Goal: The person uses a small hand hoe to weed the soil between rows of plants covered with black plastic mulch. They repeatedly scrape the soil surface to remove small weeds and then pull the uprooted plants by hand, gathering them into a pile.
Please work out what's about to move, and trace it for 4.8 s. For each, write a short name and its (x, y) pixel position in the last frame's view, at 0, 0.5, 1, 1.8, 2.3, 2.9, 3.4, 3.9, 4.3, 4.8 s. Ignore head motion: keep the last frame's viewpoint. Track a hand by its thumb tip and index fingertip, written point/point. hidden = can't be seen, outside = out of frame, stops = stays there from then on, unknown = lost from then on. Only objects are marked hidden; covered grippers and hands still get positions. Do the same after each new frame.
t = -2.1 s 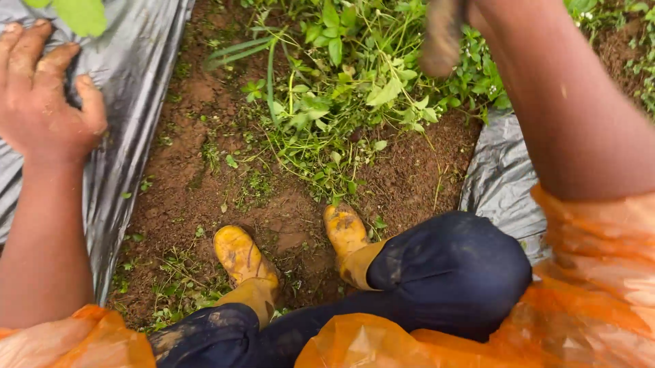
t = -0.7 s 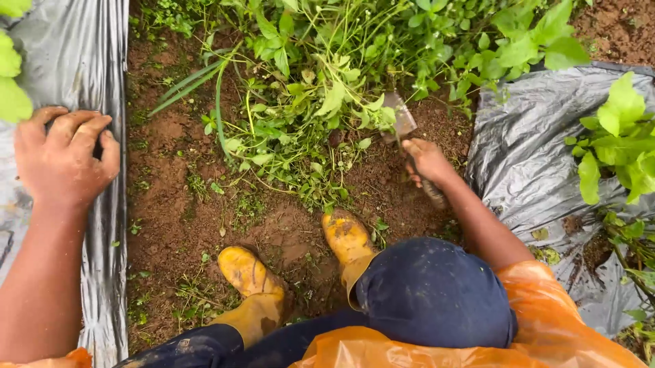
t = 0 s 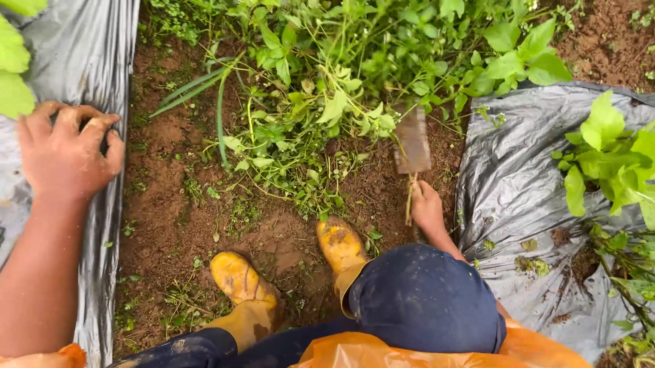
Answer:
flat-bladed hand hoe: (413, 167) (404, 138) (383, 141) (400, 129) (392, 122) (385, 157) (390, 128) (365, 172) (370, 185) (406, 142)
left hand: (104, 129)/(111, 118) (104, 126)/(110, 121) (110, 125)/(109, 120) (117, 120)/(109, 122) (113, 118)/(108, 116) (110, 118)/(108, 117) (107, 120)/(106, 114) (107, 117)/(97, 108) (108, 115)/(102, 112) (107, 125)/(100, 124)
right hand: (414, 183)/(409, 192) (403, 149)/(396, 162) (382, 147)/(375, 154) (391, 146)/(392, 145) (387, 153)/(391, 150) (375, 157)/(377, 146) (381, 149)/(381, 137) (367, 186)/(364, 182) (372, 199)/(380, 199) (402, 171)/(403, 166)

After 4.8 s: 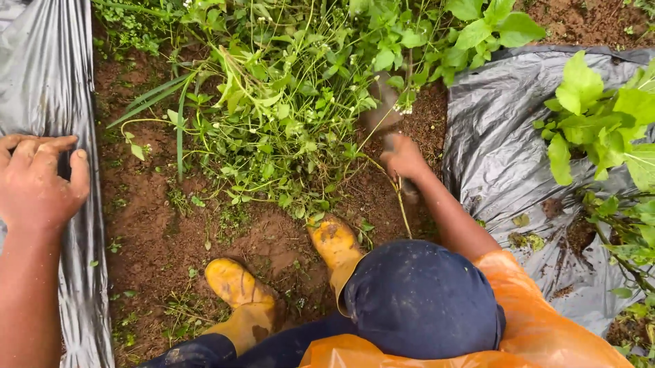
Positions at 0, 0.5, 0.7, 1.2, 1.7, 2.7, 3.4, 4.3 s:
flat-bladed hand hoe: (387, 128) (364, 145) (358, 166) (375, 121) (360, 170) hidden hidden (350, 143)
bunch of uprooted green weeds: (276, 118) (279, 119) (279, 117) (278, 117) (280, 118) (261, 115) (261, 112) (252, 121)
left hand: (76, 145)/(69, 145) (99, 147)/(92, 141) (128, 147)/(122, 140) (141, 152)/(133, 142) (147, 149)/(143, 136) (348, 182)/(357, 174) (333, 162)/(323, 149) (267, 151)/(253, 130)
right hand: (386, 157)/(387, 152) (370, 158)/(358, 147) (365, 173)/(362, 156) (376, 139)/(371, 136) (355, 186)/(354, 183) (333, 210)/(329, 200) (316, 218)/(324, 206) (360, 164)/(358, 159)

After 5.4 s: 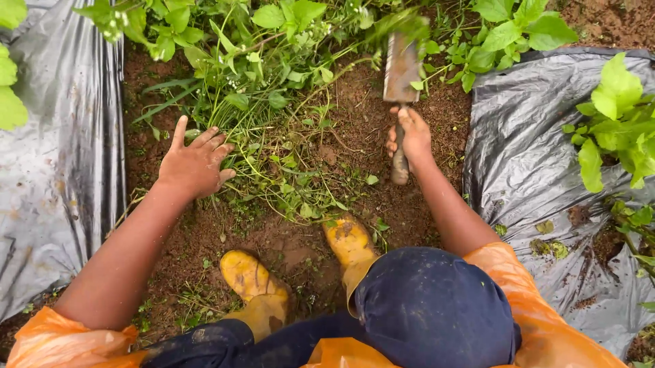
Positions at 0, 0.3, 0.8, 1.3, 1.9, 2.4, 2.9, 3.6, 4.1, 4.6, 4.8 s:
flat-bladed hand hoe: (402, 95) (352, 116) (368, 96) (348, 102) (342, 104) (325, 127) (326, 156) (325, 186) (336, 133) (362, 129) (358, 133)
bunch of uprooted green weeds: (261, 112) (255, 121) (253, 127) (255, 127) (254, 132) (251, 136) (238, 137) (231, 152) (230, 146) (237, 152) (236, 155)
left hand: (236, 170)/(229, 148) (238, 189)/(229, 165) (246, 213)/(234, 191) (248, 220)/(238, 197) (251, 223)/(237, 202) (254, 225)/(239, 201) (241, 234)/(228, 214) (297, 219)/(299, 184) (262, 173)/(248, 137) (238, 166)/(218, 140) (231, 165)/(209, 141)
right hand: (403, 114)/(391, 114) (360, 139)/(360, 135) (364, 138)/(359, 129) (358, 136)/(357, 131) (353, 132)/(352, 124) (339, 147)/(336, 141) (340, 170)/(338, 164) (349, 199)/(339, 192) (357, 165)/(362, 163) (365, 148)/(373, 142) (365, 157)/(371, 152)

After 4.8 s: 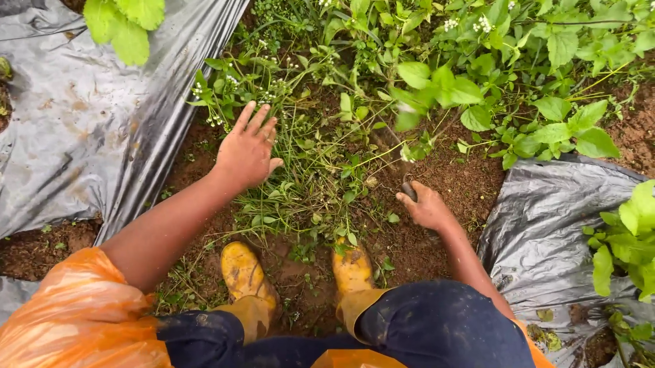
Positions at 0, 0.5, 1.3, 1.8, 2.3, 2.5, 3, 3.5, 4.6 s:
flat-bladed hand hoe: (399, 172) (399, 185) (402, 220) (437, 187) (388, 216) (407, 195) (412, 193) (378, 202) (375, 199)
bunch of uprooted green weeds: (292, 153) (293, 156) (288, 159) (293, 161) (299, 164) (297, 162) (295, 163) (297, 162) (287, 167)
left hand: (285, 161)/(272, 133) (270, 160)/(253, 136) (254, 165)/(244, 142) (254, 166)/(241, 143) (254, 165)/(240, 143) (256, 167)/(239, 143) (253, 169)/(242, 140) (263, 164)/(246, 138) (264, 160)/(246, 131)
right hand: (400, 195)/(405, 193) (396, 213)/(403, 211) (416, 252)/(422, 254) (430, 205)/(420, 216) (391, 223)/(388, 236) (397, 216)/(393, 231) (406, 209)/(397, 219) (380, 219)/(377, 226) (387, 227)/(385, 226)

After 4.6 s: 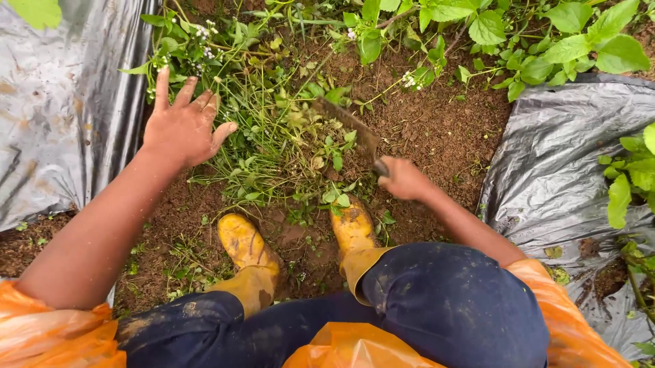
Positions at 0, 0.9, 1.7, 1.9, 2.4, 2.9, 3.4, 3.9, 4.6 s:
flat-bladed hand hoe: (368, 151) (355, 153) (353, 71) (337, 86) (346, 73) (297, 98) (357, 37) (351, 18) (348, 17)
bunch of uprooted green weeds: (266, 128) (261, 133) (261, 130) (261, 128) (252, 127) (250, 130) (245, 127) stops
left hand: (239, 122)/(215, 92) (228, 142)/(214, 109) (220, 153)/(206, 122) (218, 156)/(203, 125) (217, 168)/(204, 132) (212, 178)/(203, 138) (205, 187)/(198, 155) (138, 150)/(132, 119) (51, 69)/(11, 40)
right hand: (383, 180)/(381, 180) (376, 186)/(372, 182) (352, 116)/(351, 106) (353, 120)/(351, 113) (350, 123)/(351, 112) (324, 126)/(317, 112) (348, 76)/(351, 70) (347, 46)/(355, 37) (331, 55)/(332, 55)

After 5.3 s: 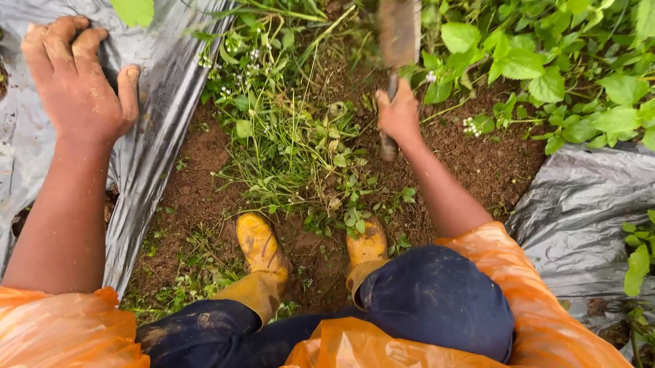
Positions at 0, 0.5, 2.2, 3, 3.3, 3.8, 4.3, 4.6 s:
flat-bladed hand hoe: (397, 63) (374, 85) (388, 132) (363, 183) (367, 141) (357, 163) (410, 140) (410, 154)
bunch of uprooted green weeds: (287, 138) (287, 138) (246, 204) (251, 209) (249, 196) (255, 198) (268, 202) (268, 202)
right hand: (380, 101)/(382, 100) (372, 118)/(373, 113) (397, 173)/(400, 171) (391, 204)/(386, 205) (385, 174)/(381, 171) (384, 189)/(381, 188) (410, 180)/(410, 176) (415, 194)/(415, 183)

